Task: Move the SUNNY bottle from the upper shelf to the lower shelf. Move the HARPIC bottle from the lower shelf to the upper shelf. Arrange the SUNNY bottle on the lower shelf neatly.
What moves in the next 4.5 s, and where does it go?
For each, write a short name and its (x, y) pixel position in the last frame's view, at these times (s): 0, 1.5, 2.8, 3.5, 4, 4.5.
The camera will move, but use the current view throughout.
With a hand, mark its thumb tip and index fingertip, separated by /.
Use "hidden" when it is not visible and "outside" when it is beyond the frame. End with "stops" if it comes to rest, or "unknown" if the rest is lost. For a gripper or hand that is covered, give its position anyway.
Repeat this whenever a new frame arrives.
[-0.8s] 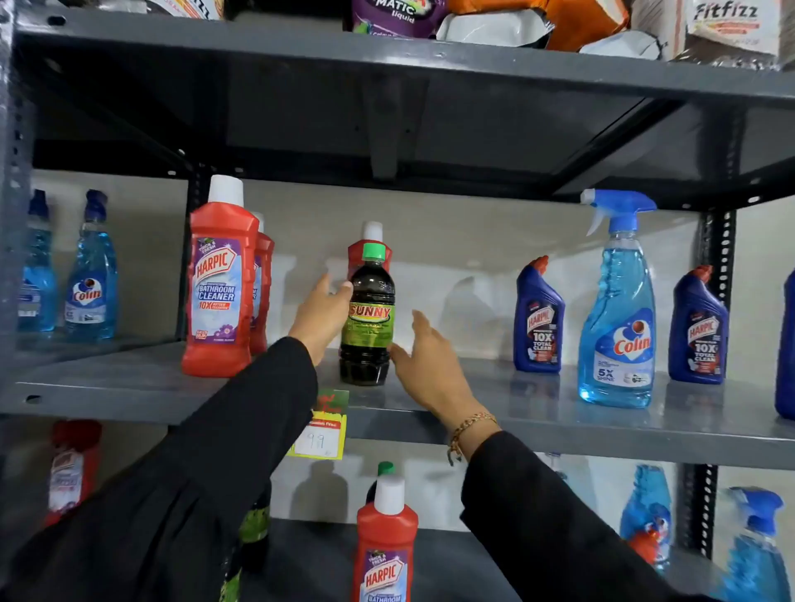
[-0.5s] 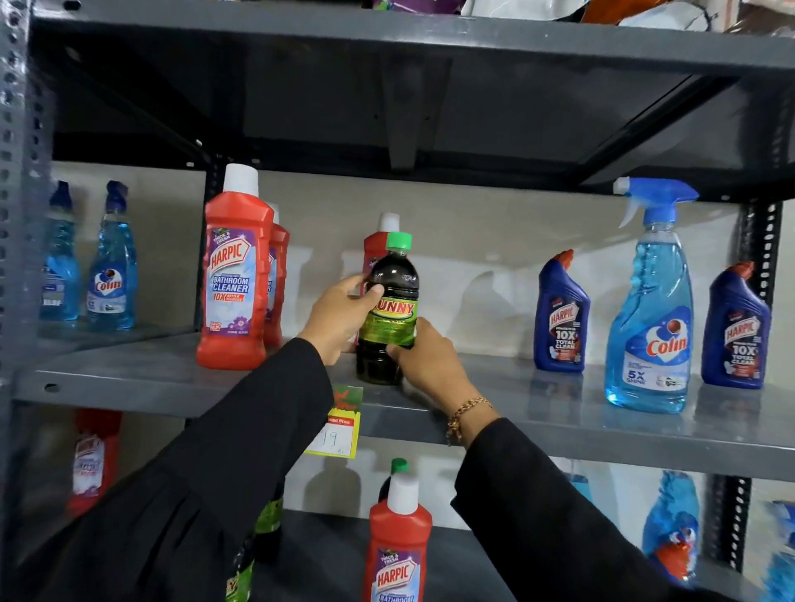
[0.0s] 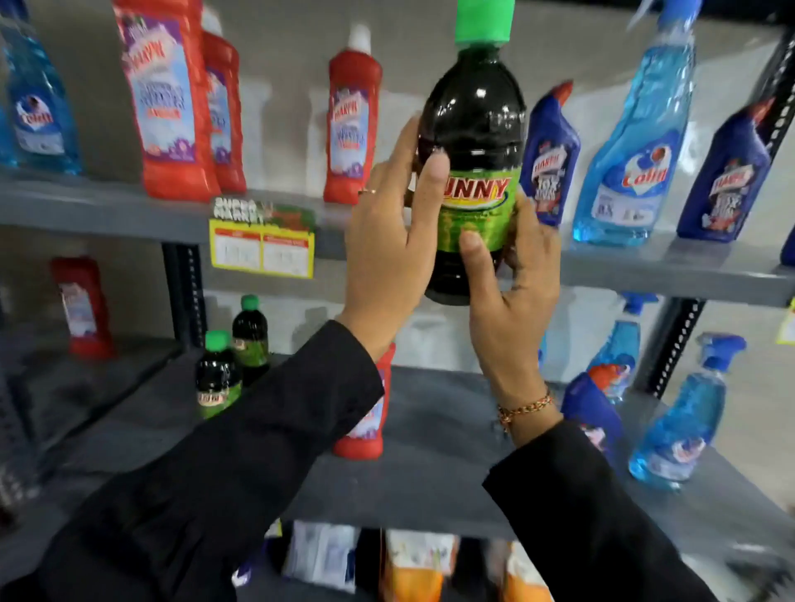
dark SUNNY bottle with green cap: (470, 168) (445, 432) (445, 432) (452, 436) (443, 446) (375, 440)
red HARPIC bathroom cleaner bottle: (370, 407) (372, 421) (358, 146) (355, 177) stops
left hand: (431, 159)/(414, 109) (360, 427)/(349, 412) (345, 146)/(350, 120) (416, 405)/(420, 390) (436, 447)/(420, 423) (364, 443)/(356, 420)
right hand: (478, 240)/(519, 195) (375, 466)/(385, 444) (361, 173)/(374, 157) (429, 441)/(459, 409) (439, 481)/(449, 447) (371, 472)/(385, 443)

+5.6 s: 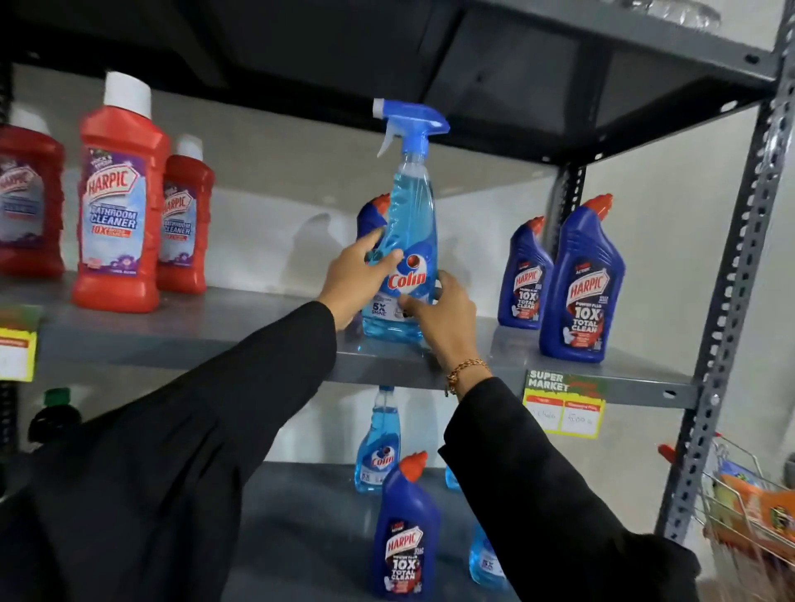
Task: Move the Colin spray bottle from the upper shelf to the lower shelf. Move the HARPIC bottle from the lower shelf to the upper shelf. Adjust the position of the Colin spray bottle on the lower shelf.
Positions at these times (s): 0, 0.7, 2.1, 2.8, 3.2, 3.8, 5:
blue Colin spray bottle: (404, 242) (353, 450) (328, 528) (328, 528) (328, 528) (328, 528) (396, 500)
dark blue HARPIC bottle with red cap: (405, 531) (405, 531) (411, 526) (463, 304) (409, 258) (402, 271) (402, 271)
left hand: (402, 251)/(389, 229) (341, 516)/(333, 455) (398, 524)/(387, 498) (447, 330)/(432, 285) (392, 267)/(388, 221) (339, 366)/(352, 347) (399, 502)/(379, 482)
right hand: (397, 296)/(417, 278) (346, 543)/(383, 494) (406, 574)/(425, 529) (450, 376)/(511, 326) (408, 287)/(429, 259) (388, 399)/(405, 361) (400, 535)/(420, 507)

